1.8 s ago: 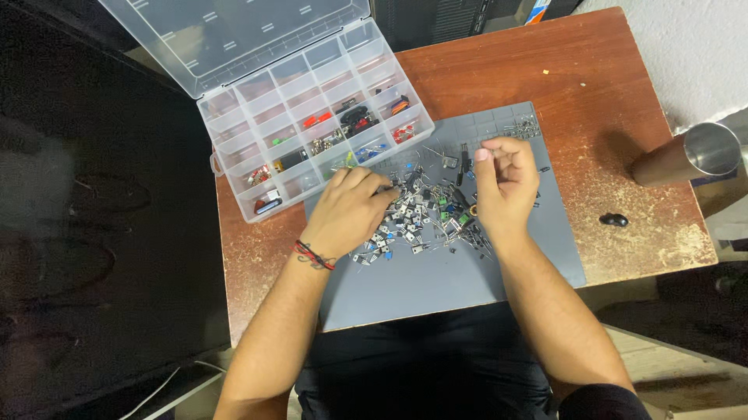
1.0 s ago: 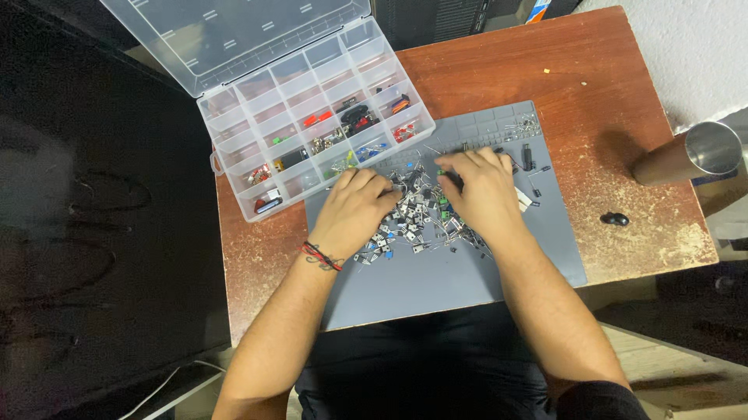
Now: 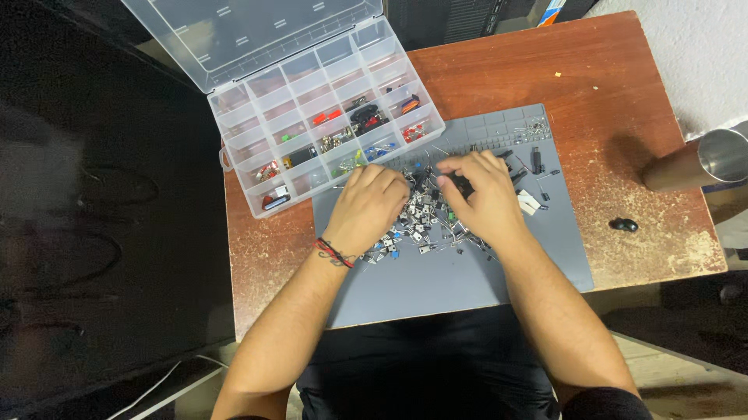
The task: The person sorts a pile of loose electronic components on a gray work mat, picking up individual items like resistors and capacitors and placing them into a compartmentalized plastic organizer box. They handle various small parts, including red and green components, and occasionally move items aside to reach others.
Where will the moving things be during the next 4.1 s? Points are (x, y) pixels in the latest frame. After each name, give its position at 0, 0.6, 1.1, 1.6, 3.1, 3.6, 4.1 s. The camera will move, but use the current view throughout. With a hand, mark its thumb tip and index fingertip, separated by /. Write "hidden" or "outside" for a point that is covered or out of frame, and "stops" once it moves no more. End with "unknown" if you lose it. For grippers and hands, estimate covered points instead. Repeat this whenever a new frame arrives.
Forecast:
green terminal block: hidden (427, 196) (430, 192) (433, 188) (453, 177) stops
left hand: (407, 196)/(401, 194) (417, 196)/(414, 189) (418, 198)/(422, 188) (415, 196)/(416, 192) (407, 181)/(413, 177) (402, 179)/(408, 175) (398, 178)/(404, 174)
right hand: (441, 181)/(439, 171) (418, 204)/(419, 190) (423, 196)/(423, 189) (431, 191)/(432, 184) unknown

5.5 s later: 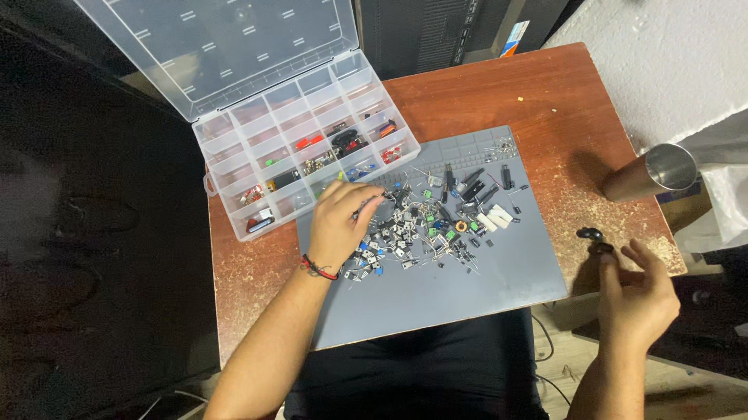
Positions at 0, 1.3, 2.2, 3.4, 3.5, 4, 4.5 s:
small green component with wire legs: (385, 194) (389, 203) (331, 175) hidden hidden hidden hidden
left hand: (380, 199)/(382, 193) (386, 204)/(388, 198) (324, 179)/(327, 173) (319, 179)/(332, 168) (357, 198)/(370, 187) (431, 248)/(440, 208) (424, 232)/(428, 216)
right hand: (612, 258)/(632, 242) (395, 203)/(391, 199) (404, 197)/(408, 182) (454, 166)/(453, 158) (456, 164)/(455, 157) (464, 163)/(464, 155) (454, 240)/(457, 231)

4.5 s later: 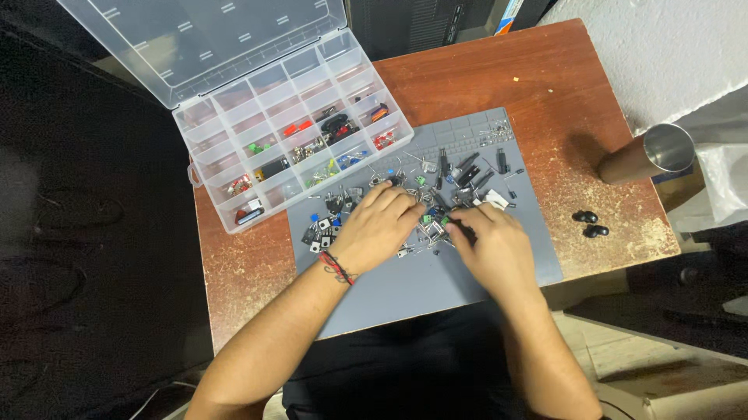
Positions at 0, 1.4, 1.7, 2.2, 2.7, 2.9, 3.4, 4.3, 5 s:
green terminal block: (421, 181) (421, 181) (421, 181) (421, 181) (421, 181) (426, 180) (413, 179) (372, 198) (373, 200)
green terminal block: (444, 219) (470, 214) hidden hidden hidden hidden hidden (366, 202) (373, 211)
green terminal block: (427, 218) (427, 218) (427, 218) (454, 221) (452, 205) hidden hidden hidden hidden
pile of loose electronic components: (397, 222) (423, 226) (424, 226) (420, 226) (391, 227) stops
left hand: (420, 220)/(423, 204) (429, 222)/(421, 220) (427, 222)/(423, 222) (410, 210)/(415, 205) (393, 197)/(390, 190) (387, 195)/(383, 190) (377, 201)/(376, 194) (359, 210)/(354, 198) (365, 205)/(361, 203)
right hand: (450, 228)/(453, 218) (472, 225)/(476, 214) (464, 223)/(468, 217) (446, 225)/(450, 218) (449, 209)/(450, 202) (426, 186)/(430, 180) (413, 182)/(419, 179) (373, 205)/(367, 187) (383, 201)/(382, 193)

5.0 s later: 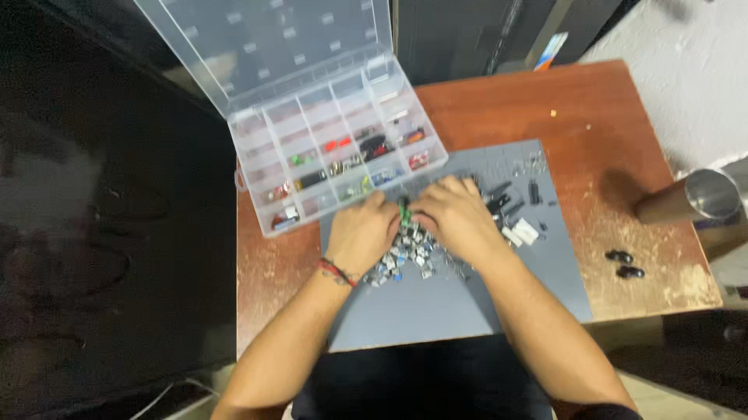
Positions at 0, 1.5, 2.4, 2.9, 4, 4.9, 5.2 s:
pile of loose electronic components: (411, 245) (411, 245) (411, 245) (411, 245) (404, 233) (417, 229) (420, 228)
left hand: (396, 210)/(392, 208) (397, 211)/(400, 192) (401, 214)/(399, 203) (393, 210)/(387, 207) (381, 255)/(365, 216) (405, 249)/(362, 202) (413, 233)/(362, 194)
right hand: (414, 208)/(414, 201) (422, 197)/(421, 188) (426, 207)/(423, 200) (412, 202)/(411, 190) (413, 258)/(410, 223) (457, 276)/(458, 258) (459, 274)/(458, 260)

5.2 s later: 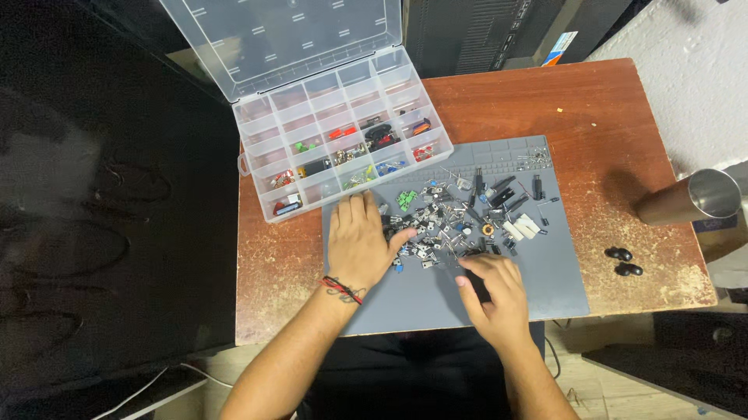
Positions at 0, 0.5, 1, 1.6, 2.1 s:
pile of loose electronic components: (423, 229) (429, 227) (429, 227) (435, 227) (438, 226)
left hand: (416, 233)/(366, 194) (418, 245)/(383, 199) (421, 245)/(395, 209) (442, 265)/(424, 216) (447, 255)/(419, 201)

